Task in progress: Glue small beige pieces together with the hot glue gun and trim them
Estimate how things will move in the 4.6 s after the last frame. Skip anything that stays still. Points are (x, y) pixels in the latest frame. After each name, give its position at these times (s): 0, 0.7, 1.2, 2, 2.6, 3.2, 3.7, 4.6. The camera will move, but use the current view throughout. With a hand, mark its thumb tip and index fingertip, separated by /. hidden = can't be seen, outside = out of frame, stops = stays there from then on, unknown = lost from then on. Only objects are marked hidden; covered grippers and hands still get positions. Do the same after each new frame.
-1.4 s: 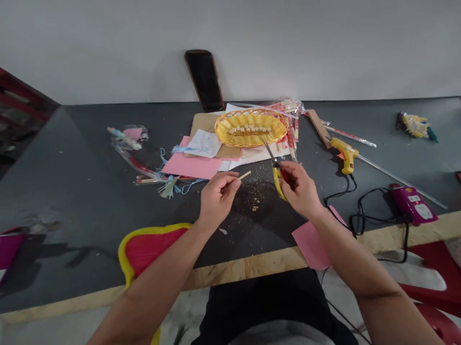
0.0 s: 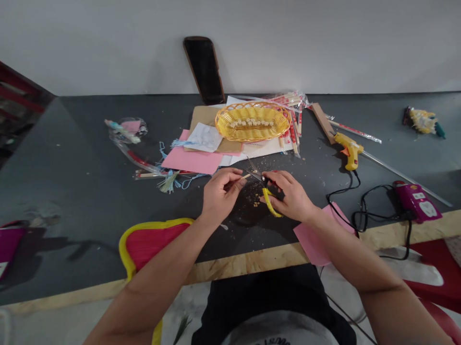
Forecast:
scissors with yellow and red handles: (265, 185) (266, 187) (265, 187) (266, 187) (278, 175) (279, 171) (279, 173) (281, 176)
thin wooden stick: (243, 178) (244, 179) (245, 179) (246, 178) (237, 174) (230, 181) stops
left hand: (244, 179)/(242, 181) (245, 180)/(245, 184) (245, 180)/(246, 184) (246, 180)/(246, 185) (234, 177)/(236, 176) (258, 198)/(258, 198) (251, 197)/(250, 200) (230, 204)/(232, 199)
right hand: (262, 197)/(261, 176) (262, 198)/(260, 176) (262, 199)/(260, 176) (264, 197)/(259, 177) (282, 178)/(278, 167) (277, 176)/(272, 171) (277, 176)/(270, 172) (283, 170)/(274, 168)

